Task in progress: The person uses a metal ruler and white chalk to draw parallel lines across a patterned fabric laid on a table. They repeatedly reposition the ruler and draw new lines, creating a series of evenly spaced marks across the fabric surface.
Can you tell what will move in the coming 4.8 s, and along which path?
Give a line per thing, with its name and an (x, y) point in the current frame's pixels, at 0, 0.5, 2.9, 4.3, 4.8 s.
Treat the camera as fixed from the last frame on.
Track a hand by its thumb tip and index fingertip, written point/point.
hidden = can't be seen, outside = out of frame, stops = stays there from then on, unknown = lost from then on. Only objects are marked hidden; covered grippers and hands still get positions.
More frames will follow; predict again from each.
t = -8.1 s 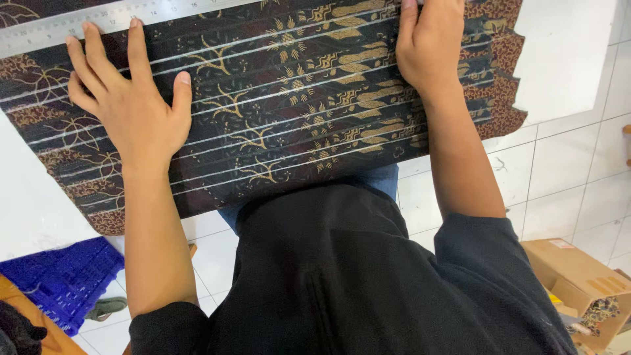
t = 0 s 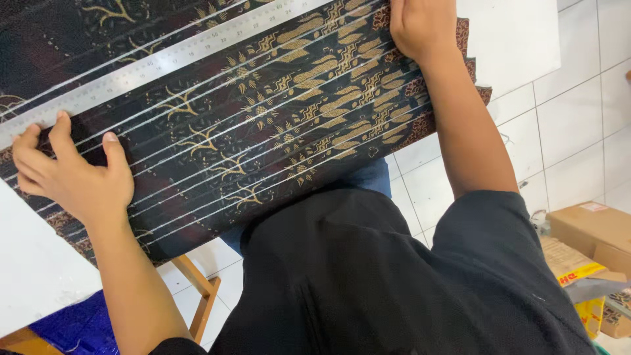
long metal ruler: (173, 61) (171, 67) (182, 75) (184, 65) (192, 64)
left hand: (107, 157)/(71, 133) (99, 152)/(73, 135) (173, 125)/(148, 101) (153, 138)/(107, 113) (154, 138)/(109, 116)

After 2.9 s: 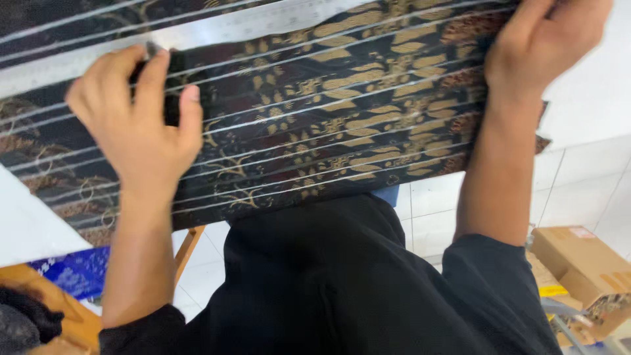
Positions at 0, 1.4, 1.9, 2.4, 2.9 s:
long metal ruler: (202, 33) (207, 23) (216, 25) (261, 14) (219, 20)
left hand: (183, 94)/(157, 59) (159, 101)/(105, 64) (160, 102)/(109, 68) (179, 96)/(125, 54) (191, 93)/(145, 51)

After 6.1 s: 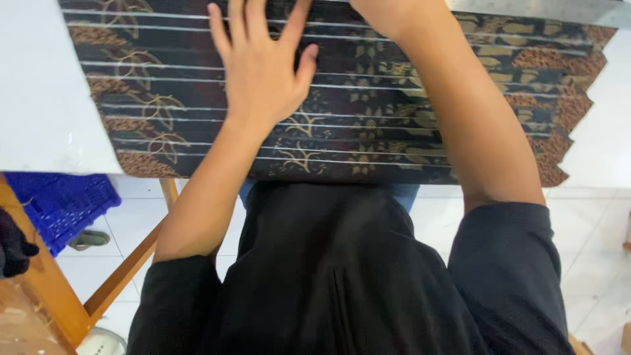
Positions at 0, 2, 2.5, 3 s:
long metal ruler: (513, 6) outside outside outside
left hand: (309, 48)/outside (312, 48)/outside (315, 52)/outside (323, 45)/outside

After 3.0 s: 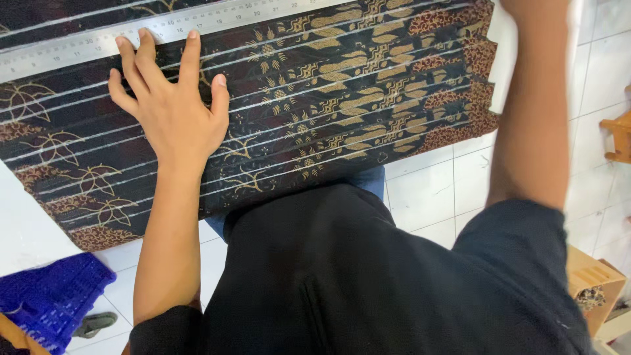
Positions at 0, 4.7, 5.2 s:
long metal ruler: (187, 25) (205, 30) (204, 29)
left hand: (218, 80)/(196, 39) (229, 78)/(210, 49) (230, 77)/(210, 45)

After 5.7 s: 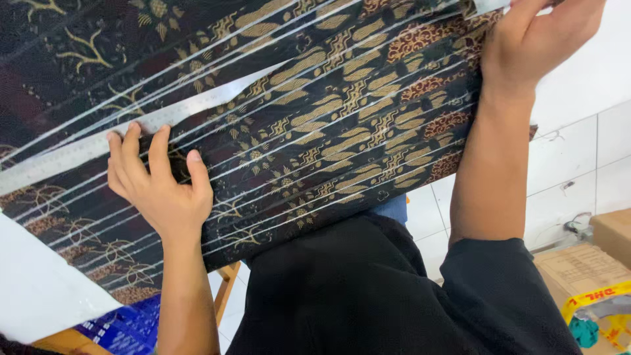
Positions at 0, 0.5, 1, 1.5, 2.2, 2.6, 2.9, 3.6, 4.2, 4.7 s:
long metal ruler: (173, 114) (154, 116) (159, 105) (230, 93) (171, 91) (167, 89) (175, 86) (163, 92) (173, 95) (176, 89)
white tailor's chalk: hidden outside outside (308, 66) (285, 57) (289, 67) (294, 68) (306, 66) (327, 69) (324, 64)
left hand: (192, 152)/(166, 134) (190, 152)/(162, 128) (198, 152)/(139, 122) (197, 152)/(131, 122) (179, 146)/(105, 123) (180, 149)/(108, 122) (185, 150)/(114, 121) (190, 150)/(124, 117) (210, 144)/(147, 112) (213, 141)/(149, 108)

